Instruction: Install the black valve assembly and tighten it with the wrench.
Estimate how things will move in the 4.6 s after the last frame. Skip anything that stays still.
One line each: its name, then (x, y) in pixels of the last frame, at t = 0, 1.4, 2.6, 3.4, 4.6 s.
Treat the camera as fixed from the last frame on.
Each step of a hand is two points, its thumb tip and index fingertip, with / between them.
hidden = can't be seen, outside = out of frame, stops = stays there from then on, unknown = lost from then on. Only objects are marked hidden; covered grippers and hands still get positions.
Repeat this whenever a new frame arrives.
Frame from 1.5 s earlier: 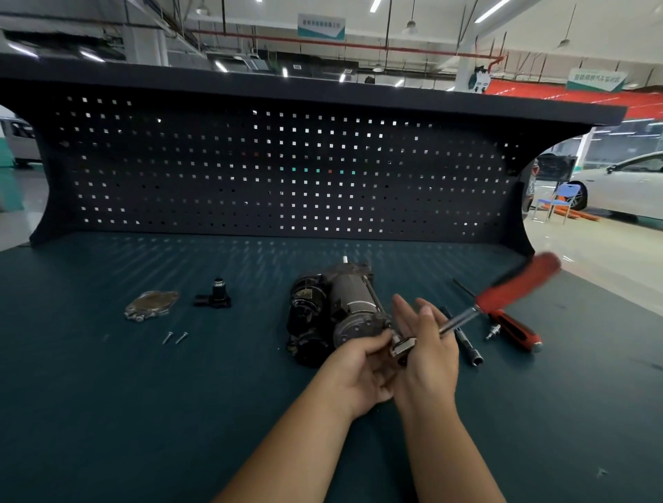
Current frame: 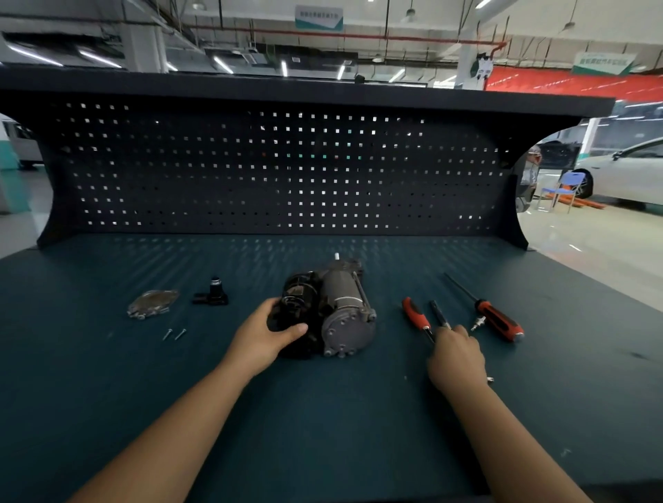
black and silver air compressor: (327, 309) (288, 335) stops
black valve assembly: (213, 295) (213, 295) (242, 248) (345, 288) (346, 332)
left hand: (307, 323)/(285, 294) (335, 357)/(332, 313) (230, 252)/(231, 234) (322, 272)/(338, 265) (332, 347)/(329, 324)
right hand: (443, 351)/(437, 339) (354, 296)/(346, 289) (357, 306)/(349, 297) (367, 284)/(368, 276) (362, 330)/(358, 321)

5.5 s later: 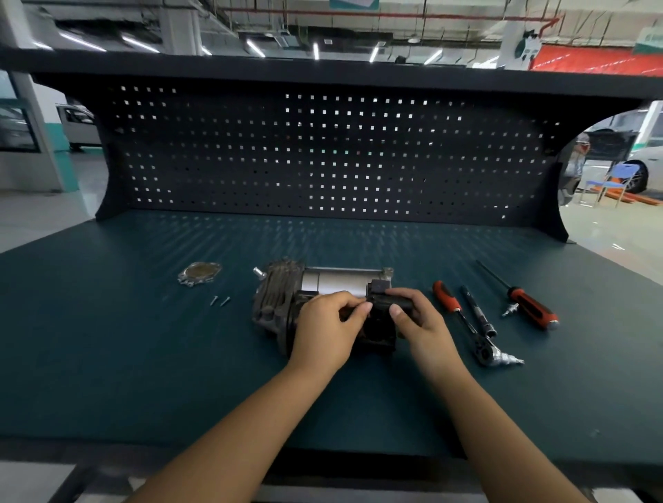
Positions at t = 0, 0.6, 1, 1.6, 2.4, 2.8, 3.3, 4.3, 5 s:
red-handled ratchet wrench: (464, 319) (464, 319) (464, 319) (464, 319) (466, 320) (466, 314) (447, 268) (406, 369) (519, 386)
chrome bit socket: (512, 360) (512, 360) (512, 360) (512, 360) hidden hidden hidden hidden (479, 311)
left hand: (367, 299)/(366, 306) (225, 285)/(227, 292) (228, 302)/(222, 304) (241, 304)/(242, 302) (243, 334)/(248, 338) (244, 327)/(243, 328) (365, 308)/(377, 316) (431, 328)/(407, 358) (451, 301)/(461, 325)
right hand: (388, 309)/(383, 294) (391, 312)/(396, 280) (390, 317)/(390, 291) (394, 318)/(391, 293) (466, 352)/(486, 337) (471, 331)/(481, 346) (524, 271)/(477, 293) (443, 286)/(430, 300) (515, 311)/(483, 300)

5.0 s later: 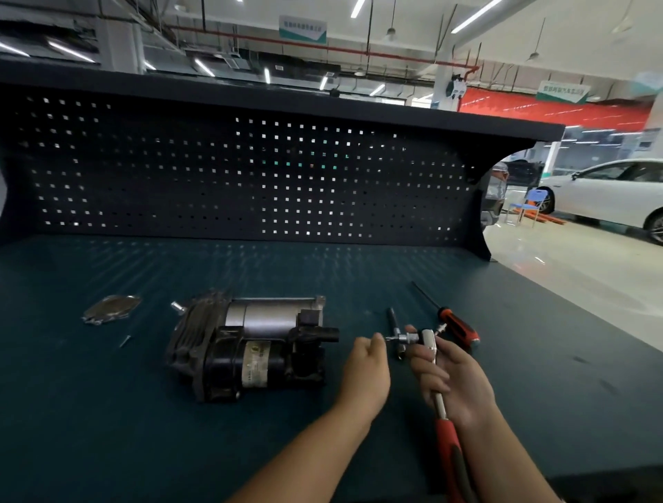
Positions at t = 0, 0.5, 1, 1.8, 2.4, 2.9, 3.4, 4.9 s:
red-handled ratchet wrench: (441, 412) (487, 413) (503, 404) (500, 401) (515, 401) (517, 405) (509, 411) (507, 409)
chrome bit socket: (402, 338) (388, 341) (392, 335) stops
chrome bit socket: (441, 329) (441, 329) (441, 329) (458, 316) (472, 330) (474, 335) (467, 338) (474, 337)
left hand: (379, 328)/(389, 352) (374, 334)/(385, 355) (384, 333)/(381, 337) (456, 321)/(457, 308) (470, 335)/(470, 324) (471, 337)/(455, 343) (468, 335)/(465, 322) (463, 335)/(451, 335)
right hand: (431, 338)/(407, 326) (464, 339)/(445, 324) (497, 347)/(491, 341) (502, 342)/(486, 319) (526, 343)/(486, 313) (516, 340)/(481, 320) (486, 339)/(467, 329) (516, 333)/(474, 350)

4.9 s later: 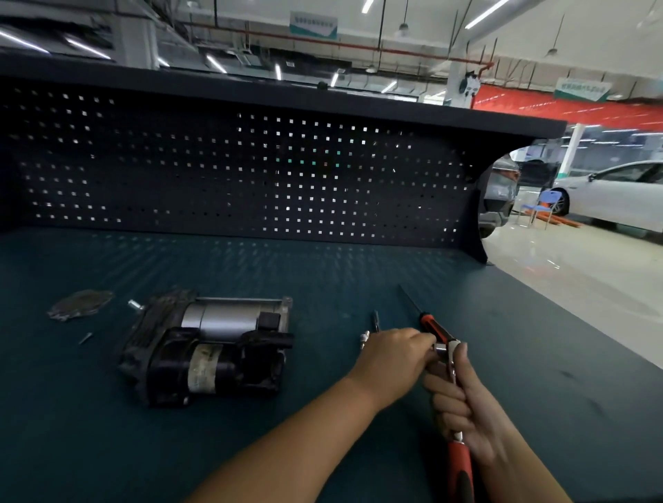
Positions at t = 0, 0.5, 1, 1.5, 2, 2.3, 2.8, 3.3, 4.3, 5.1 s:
red-handled ratchet wrench: (458, 432) (445, 426) (392, 366) (397, 368) (354, 377) (353, 348) (321, 299) (324, 300) (323, 304) (321, 311)
small silver screw: hidden hidden (247, 321) (242, 336) (242, 338) (242, 336) (244, 337) (243, 337) (241, 351) (241, 351)
chrome bit socket: (438, 348) (415, 357) (391, 277) (395, 278) (310, 303) (291, 284) (226, 310) (225, 309) (221, 311) (226, 308)
left hand: (431, 345)/(421, 344) (308, 311)/(334, 304) (248, 314)/(254, 310) (245, 329)/(251, 325) (244, 335)/(255, 326) (244, 339)/(252, 329) (251, 340)/(245, 338) (252, 338)/(244, 339) (249, 302)/(257, 307) (247, 301)/(261, 304)
right hand: (476, 348)/(437, 363) (436, 354)/(421, 358) (389, 290)/(385, 282) (378, 361)/(361, 355) (338, 388)/(331, 360) (342, 360)/(335, 355) (323, 315)/(327, 312) (321, 313)/(325, 308) (320, 335)/(315, 312) (290, 273)/(275, 291)

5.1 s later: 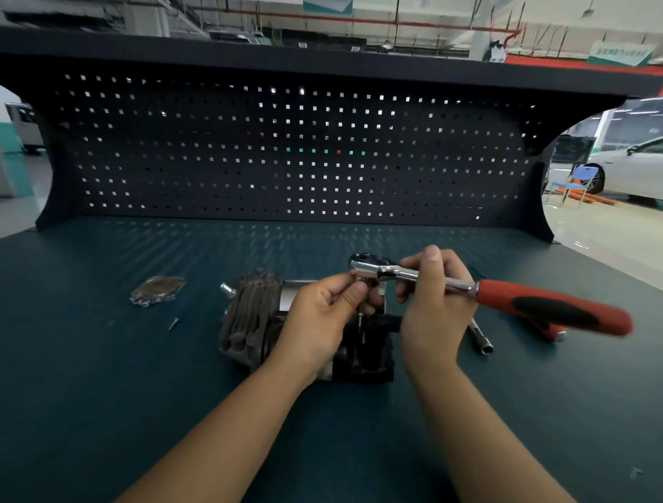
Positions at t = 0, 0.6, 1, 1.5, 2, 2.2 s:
red-handled ratchet wrench: (474, 289) (460, 259) (462, 269) (427, 265) (448, 334) (475, 287)
right hand: (432, 248)/(407, 268) (416, 227)/(396, 262) (409, 243)/(413, 265) (417, 242)/(400, 263) (395, 273)/(397, 290) (429, 254)/(428, 280)

